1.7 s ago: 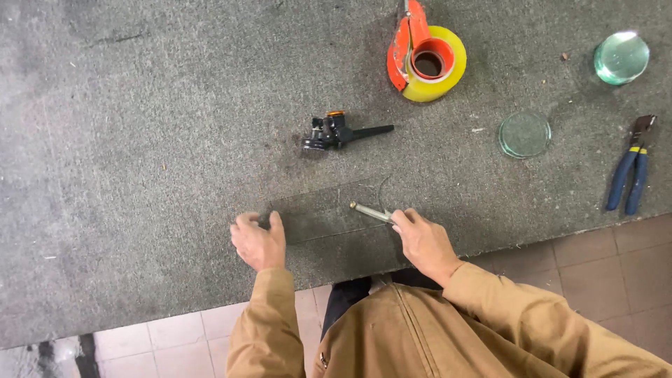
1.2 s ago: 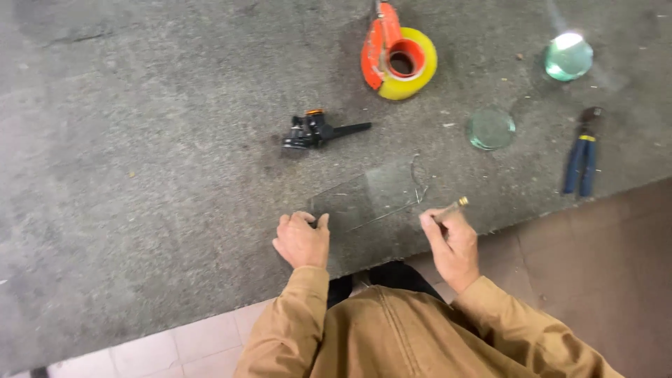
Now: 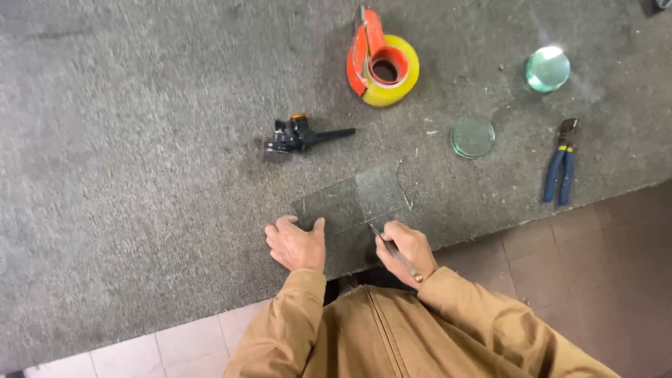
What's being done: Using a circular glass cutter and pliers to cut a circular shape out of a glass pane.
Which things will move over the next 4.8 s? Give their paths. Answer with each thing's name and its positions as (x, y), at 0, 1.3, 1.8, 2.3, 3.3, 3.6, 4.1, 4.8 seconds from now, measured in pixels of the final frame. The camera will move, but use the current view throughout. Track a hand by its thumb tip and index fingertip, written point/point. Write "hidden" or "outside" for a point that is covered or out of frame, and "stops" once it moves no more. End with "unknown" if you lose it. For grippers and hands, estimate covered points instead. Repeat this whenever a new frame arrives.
silver pen-style glass cutter: (396, 253) (428, 188) (437, 256) (393, 246) (417, 223) (421, 223) (416, 228) (430, 173)
clear glass pane: (352, 203) (342, 199) (347, 192) (355, 198) (376, 205) (363, 202) (308, 211) (328, 198)
round clear glass piece: hidden hidden hidden hidden hidden (408, 191) (394, 217) (383, 200)
left hand: (318, 223)/(294, 221) (293, 224)/(297, 224) (303, 222)/(307, 223) (305, 222)/(309, 222) (339, 218)/(344, 220) (332, 218)/(337, 221) (296, 216)/(271, 210) (385, 224)/(383, 224)
right hand: (376, 235)/(385, 239) (420, 202)/(430, 200) (444, 262)/(441, 259) (397, 244)/(393, 248) (397, 209)/(404, 230) (402, 210)/(409, 232) (403, 235)/(420, 250) (485, 177)/(501, 159)

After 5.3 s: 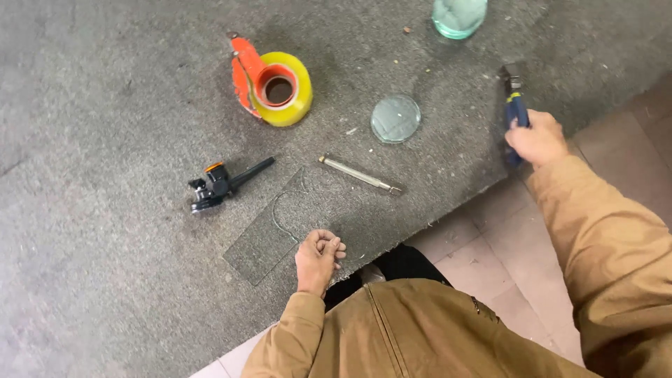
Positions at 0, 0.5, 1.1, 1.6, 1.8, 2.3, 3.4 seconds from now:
blue-handled pliers: (514, 110) (441, 290) (392, 298) (400, 303) (412, 302) (410, 299) (383, 297)
round clear glass piece: (331, 215) (350, 219) (360, 234) (358, 238) (362, 237) (357, 235) (352, 235)
left hand: (336, 240)/(336, 241) (350, 240)/(342, 241) (356, 241)/(338, 230) (358, 243)/(336, 229) (363, 246)/(341, 231) (351, 239)/(352, 236) (347, 248)/(329, 233)
right hand: (512, 142)/(517, 136) (436, 315)/(428, 308) (394, 317)/(390, 305) (405, 319)/(398, 313) (414, 327)/(412, 318) (416, 322)/(410, 300) (392, 319)/(388, 317)

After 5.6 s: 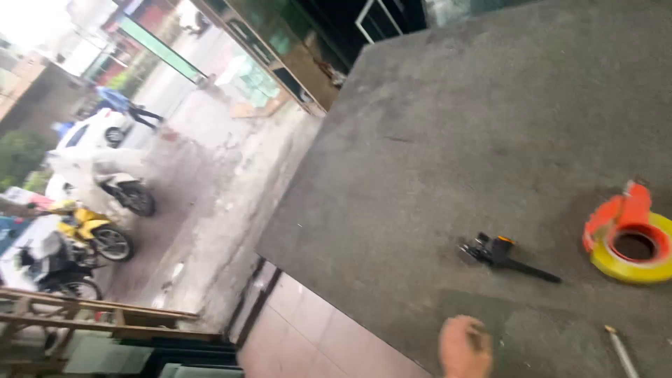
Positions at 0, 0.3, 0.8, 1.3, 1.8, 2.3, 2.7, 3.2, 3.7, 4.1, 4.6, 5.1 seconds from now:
black circular glass cutter: (498, 256) (498, 256) (474, 245) (468, 321) (477, 315) (482, 313) (486, 314) (486, 313) (488, 315) (478, 306) (468, 307) (474, 309)
clear glass pane: (520, 331) (520, 331) (456, 303) (482, 304) stops
left hand: (482, 336)/(481, 324) (424, 311)/(416, 307) (435, 288)/(425, 277) (453, 326)/(460, 298) (462, 324)/(458, 289) (465, 325)/(464, 287) (465, 327)/(469, 295) (465, 323)/(467, 289) (464, 324)/(472, 296) (461, 322)/(472, 297) (464, 324)/(473, 298) (460, 322)/(462, 292)
right hand: outside/(627, 366) (613, 323)/(610, 309) (497, 269)/(501, 274) (497, 351)/(503, 349) (515, 334)/(519, 332) (524, 331)/(529, 327) (528, 329)/(533, 325) (531, 329)/(536, 324) (533, 330)/(542, 325) (457, 308)/(464, 297) (453, 298)/(467, 297) (468, 287)/(481, 291)

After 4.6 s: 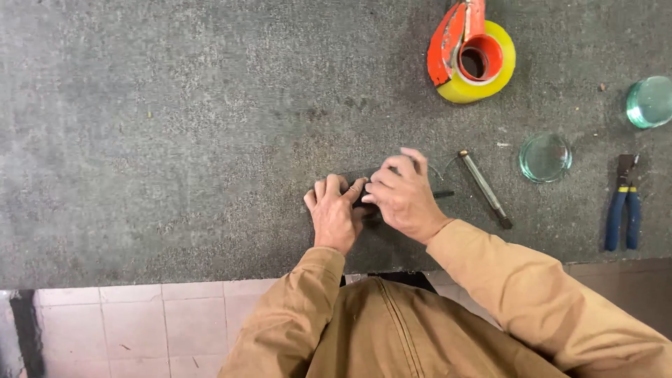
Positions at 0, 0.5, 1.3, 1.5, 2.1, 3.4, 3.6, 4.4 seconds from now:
black circular glass cutter: (376, 200) (382, 199) (377, 213) (351, 215) (329, 234) (361, 175) (372, 178) (387, 199)
left hand: (361, 213)/(363, 182) (362, 216)/(353, 183) (328, 193)/(272, 142) (320, 186)/(259, 145) (409, 266)/(397, 230) (386, 251)/(390, 212) (401, 260)/(389, 213) (341, 226)/(341, 199)
right hand: (359, 199)/(370, 189) (367, 176)/(379, 174) (385, 232)/(402, 243) (341, 231)/(346, 245) (340, 233)/(315, 211) (363, 159)/(385, 120) (384, 166)/(411, 134) (402, 198)/(435, 181)

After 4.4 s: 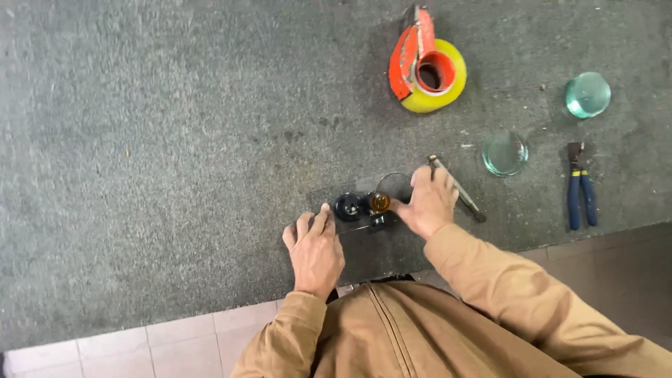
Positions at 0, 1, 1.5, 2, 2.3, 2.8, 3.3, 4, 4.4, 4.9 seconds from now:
silver pen-style glass cutter: (458, 189) (458, 189) (458, 189) (453, 186) (409, 209) (388, 215) (430, 237) (442, 226) (441, 204) (441, 204)
black circular glass cutter: (374, 207) (366, 217) (366, 221) (311, 173) (250, 179) (247, 184) stops
round clear glass piece: hidden hidden hidden hidden hidden hidden hidden (332, 241) (329, 239) (326, 258)
left hand: (334, 238)/(330, 213) (357, 231)/(346, 194) (358, 224)/(354, 207) (320, 195)/(303, 193) (257, 199)/(229, 193) (294, 241)/(281, 231) (355, 222)/(334, 187) (328, 252)/(318, 245) (314, 247)/(313, 248) (303, 264)/(303, 271)
right hand: (387, 205)/(415, 186) (353, 210)/(352, 195) (354, 218)/(361, 208) (458, 203)/(471, 197) (424, 228)/(428, 221) (400, 237)/(404, 231) (435, 255)/(438, 256) (445, 243)/(447, 250) (530, 200)/(556, 189) (559, 212)/(564, 206)

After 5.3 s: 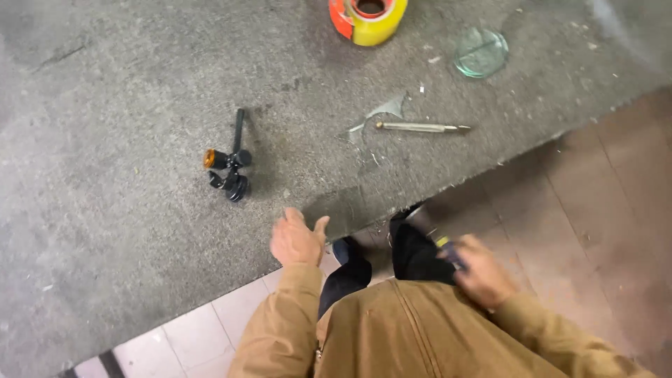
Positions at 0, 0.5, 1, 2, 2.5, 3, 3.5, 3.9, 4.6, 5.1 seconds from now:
blue-handled pliers: (447, 249) (393, 269) (398, 261) (417, 282) (397, 269) (417, 285) (419, 268) (412, 273) (394, 264) (397, 262)
round clear glass piece: (334, 213) (345, 207) (346, 212) (349, 209) (346, 216) (345, 218) (343, 219) (340, 212) (348, 210) (351, 210)
left hand: (325, 218)/(304, 225) (340, 224)/(318, 227) (339, 225)/(318, 227) (338, 217)/(331, 214) (350, 215)/(331, 187) (347, 215)/(331, 192) (343, 244)/(344, 251) (334, 227)/(335, 234) (349, 222)/(326, 227) (352, 217)/(330, 206)
right hand: (462, 274)/(441, 256) (400, 294)/(386, 277) (410, 279)/(403, 276) (429, 303)/(412, 289) (409, 289)/(403, 285) (432, 302)/(425, 295) (434, 292)/(419, 279) (423, 296)/(409, 281) (404, 290)/(394, 272) (408, 284)/(397, 272)

